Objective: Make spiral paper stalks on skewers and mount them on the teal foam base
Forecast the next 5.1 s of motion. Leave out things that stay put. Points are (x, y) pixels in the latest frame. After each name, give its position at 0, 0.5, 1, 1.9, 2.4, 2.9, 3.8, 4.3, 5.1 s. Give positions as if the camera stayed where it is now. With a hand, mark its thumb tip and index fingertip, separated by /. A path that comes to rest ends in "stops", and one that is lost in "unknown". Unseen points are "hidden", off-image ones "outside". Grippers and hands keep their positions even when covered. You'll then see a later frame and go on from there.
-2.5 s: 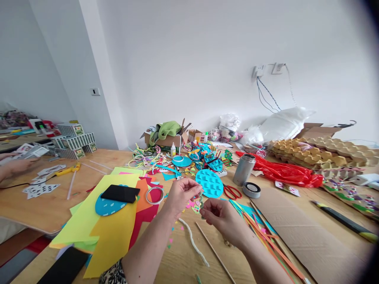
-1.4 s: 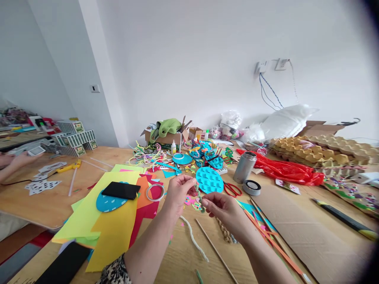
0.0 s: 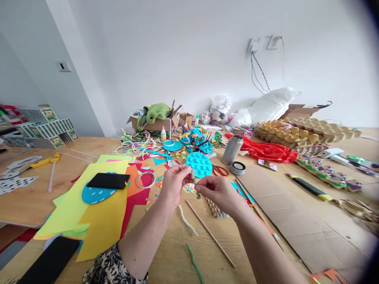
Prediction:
long green pipe cleaner: (195, 264) (195, 264) (195, 264) (195, 264) (195, 264) (195, 264) (195, 264) (195, 264) (174, 231)
left hand: (193, 167)/(192, 170) (195, 169)/(193, 167) (196, 171)/(194, 169) (190, 165)/(190, 163) (184, 190)/(187, 185) (150, 202)/(149, 199) (152, 203)/(154, 199) (159, 209)/(163, 203) (174, 217)/(174, 223)
right hand: (195, 187)/(197, 193) (233, 201)/(233, 205) (227, 206)/(234, 209) (225, 202)/(226, 199) (227, 201)/(214, 201) (223, 203)/(218, 202) (193, 234)/(196, 231) (187, 259)/(185, 256) (181, 191)/(181, 198)

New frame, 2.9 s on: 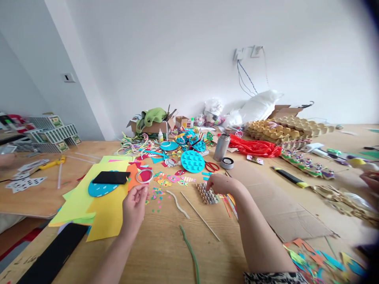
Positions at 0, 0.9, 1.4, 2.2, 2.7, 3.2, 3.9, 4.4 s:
long green pipe cleaner: (192, 252) (192, 252) (192, 252) (167, 201) (152, 221) (149, 224) (149, 210) (149, 201)
white pipe cleaner: (177, 204) (177, 204) (177, 204) (177, 204) (175, 200) (178, 199) (115, 212) hidden
left hand: (148, 189)/(147, 187) (150, 191)/(152, 188) (155, 196)/(159, 191) (167, 200)/(168, 205) (161, 196)/(161, 203) (159, 197)/(160, 203) (117, 202)/(114, 213) (142, 192)/(143, 200)
right hand: (211, 191)/(208, 191) (184, 215)/(187, 214) (180, 236)/(178, 235) (173, 179)/(173, 186) (177, 210)/(181, 209) (179, 202)/(181, 205) unknown

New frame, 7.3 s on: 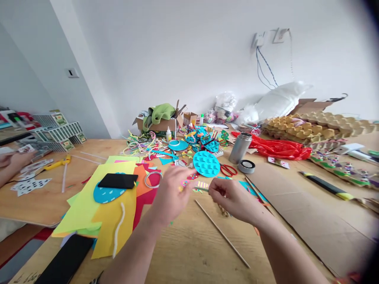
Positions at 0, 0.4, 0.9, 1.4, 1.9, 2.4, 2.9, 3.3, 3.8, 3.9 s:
long green pipe cleaner: (200, 189) (200, 190) (186, 211) (184, 210) (186, 207) (198, 207) (223, 206) (226, 208) (229, 213) (232, 218)
wooden skewer: (221, 233) (221, 233) (220, 232) (234, 172) (194, 219) (207, 215) (179, 187) (180, 192) stops
left hand: (192, 180)/(195, 171) (195, 191)/(200, 194) (195, 183)/(191, 184) (189, 178)/(185, 175) (192, 175)/(193, 179) (196, 177)/(197, 179) (190, 175)/(192, 174) (197, 184)/(198, 176) stops
right hand: (212, 191)/(214, 199) (206, 192)/(207, 200) (218, 223)/(213, 222) (228, 175)/(229, 177) (196, 205)/(187, 201) (193, 185)/(189, 188) (204, 180)/(202, 181) (204, 184)/(201, 187) stops

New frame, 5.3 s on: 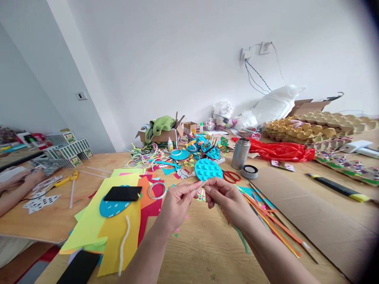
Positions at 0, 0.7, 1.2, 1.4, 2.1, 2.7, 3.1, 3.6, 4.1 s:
long green pipe cleaner: (235, 226) (233, 225) (232, 226) (232, 227) (237, 227) (237, 230) (240, 228) (242, 229) (244, 231)
wooden skewer: (184, 196) (179, 201) (178, 202) (178, 202) (182, 198) (182, 199) (182, 199) (183, 199) (185, 201)
left hand: (196, 190)/(203, 182) (193, 193)/(207, 181) (194, 193)/(208, 185) (196, 191)/(207, 185) (199, 190)/(206, 183) (201, 192)/(205, 184) (199, 192)/(205, 184) (202, 192)/(208, 185) (203, 194)/(204, 187)

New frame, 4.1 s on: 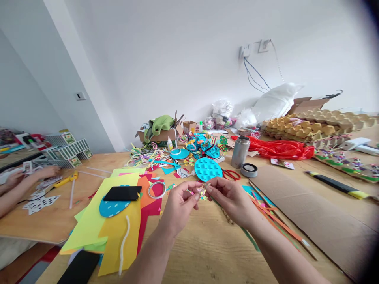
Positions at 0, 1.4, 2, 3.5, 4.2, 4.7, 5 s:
long green pipe cleaner: (243, 230) (234, 235) (236, 233) (239, 231) (238, 228) (206, 174) (206, 165)
wooden skewer: (185, 200) (188, 197) (186, 197) (190, 198) (191, 200) (196, 222) (212, 200)
left hand: (202, 193)/(204, 186) (201, 188)/(199, 190) (200, 188)/(201, 189) (202, 192)/(207, 188) (200, 194)/(207, 193) (191, 182)/(189, 182) (195, 185)/(193, 185)
right hand: (205, 187)/(205, 195) (201, 190)/(202, 201) (200, 190)/(203, 199) (204, 187)/(207, 198) (201, 190)/(207, 204) (188, 199)/(184, 201) (199, 193)/(201, 204)

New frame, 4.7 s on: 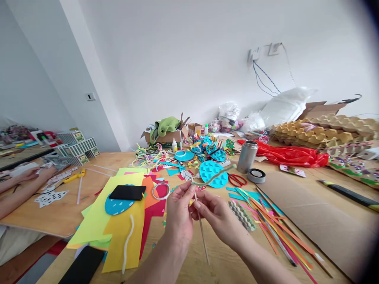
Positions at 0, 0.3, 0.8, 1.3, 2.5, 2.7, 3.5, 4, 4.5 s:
long green pipe cleaner: (213, 177) (213, 169) (204, 194) (207, 179) (215, 224) (210, 225) (217, 219) (222, 223) (229, 225)
wooden skewer: (201, 226) (218, 205) (227, 207) (245, 217) (224, 190) (224, 189) (244, 189) (234, 189) (240, 186)
left hand: (197, 185)/(194, 185) (201, 188)/(199, 188) (204, 200)/(205, 197) (207, 198)/(206, 200) (197, 188)/(199, 192) (197, 190)/(199, 194) (199, 187)/(201, 194) (200, 192)/(205, 195) (202, 192)/(206, 200)
right hand: (195, 202)/(190, 204) (205, 197)/(207, 208) (211, 201)/(208, 203) (211, 195)/(214, 205) (206, 190)/(201, 198) (203, 195)/(201, 198) (203, 192)/(204, 195) (205, 194)/(205, 197) (206, 196)/(204, 193)

